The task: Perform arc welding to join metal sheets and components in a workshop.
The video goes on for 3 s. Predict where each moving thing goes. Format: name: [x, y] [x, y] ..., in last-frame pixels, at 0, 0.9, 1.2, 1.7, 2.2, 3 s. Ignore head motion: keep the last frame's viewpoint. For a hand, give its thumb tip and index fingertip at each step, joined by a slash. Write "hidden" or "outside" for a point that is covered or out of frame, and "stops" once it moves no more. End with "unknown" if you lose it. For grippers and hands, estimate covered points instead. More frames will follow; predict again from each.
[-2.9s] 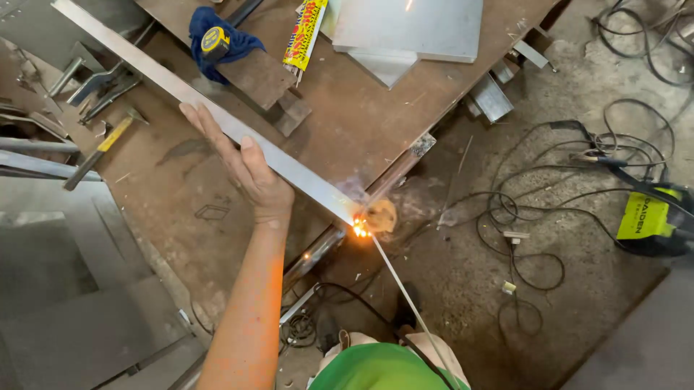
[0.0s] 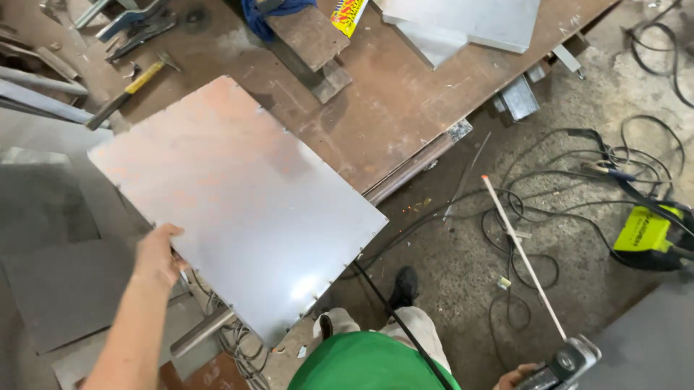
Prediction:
rectangular welded steel panel: [239, 206] [232, 201] [228, 202] [247, 213] [171, 219] [242, 165]
electrode holder with welding rod: hidden hidden outside [529, 364] [544, 375] [543, 389]
left hand: [176, 228]/[180, 230] [321, 244]/[350, 221] [313, 230]/[334, 206] [292, 176]/[309, 134] [332, 134]/[314, 93] [269, 166]/[223, 135]

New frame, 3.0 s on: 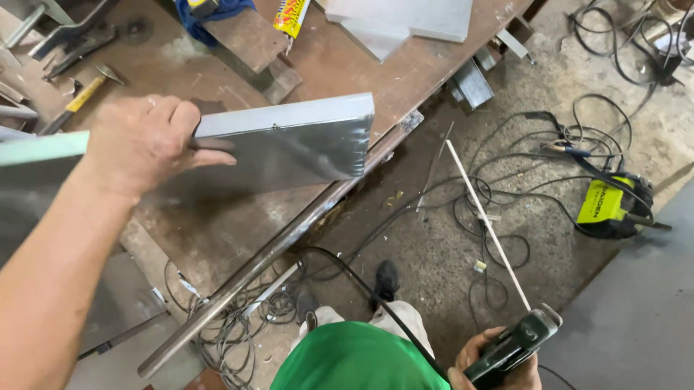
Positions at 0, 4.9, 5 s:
rectangular welded steel panel: [201, 157] [169, 153] [170, 156]
left hand: [229, 156]/[176, 129] [215, 168]/[177, 138] [211, 172]/[177, 140]

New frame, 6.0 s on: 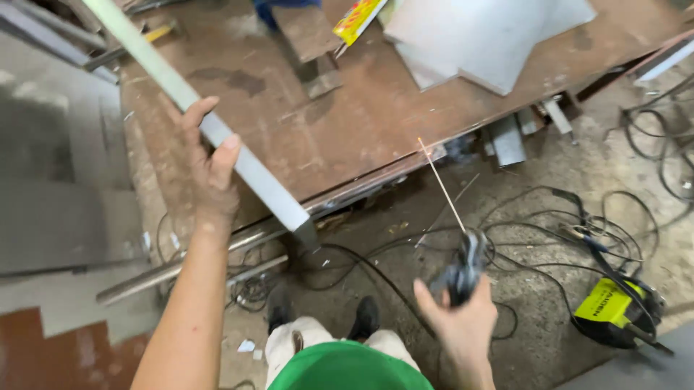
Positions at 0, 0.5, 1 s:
rectangular welded steel panel: [204, 121] [235, 145] [230, 136]
electrode holder with welding rod: [466, 260] [415, 340] [411, 333]
left hand: [231, 147]/[210, 106] [232, 132]/[212, 99] [232, 132]/[212, 98]
right hand: [420, 288]/[454, 284] outside/[461, 367] [429, 301]/[447, 291]

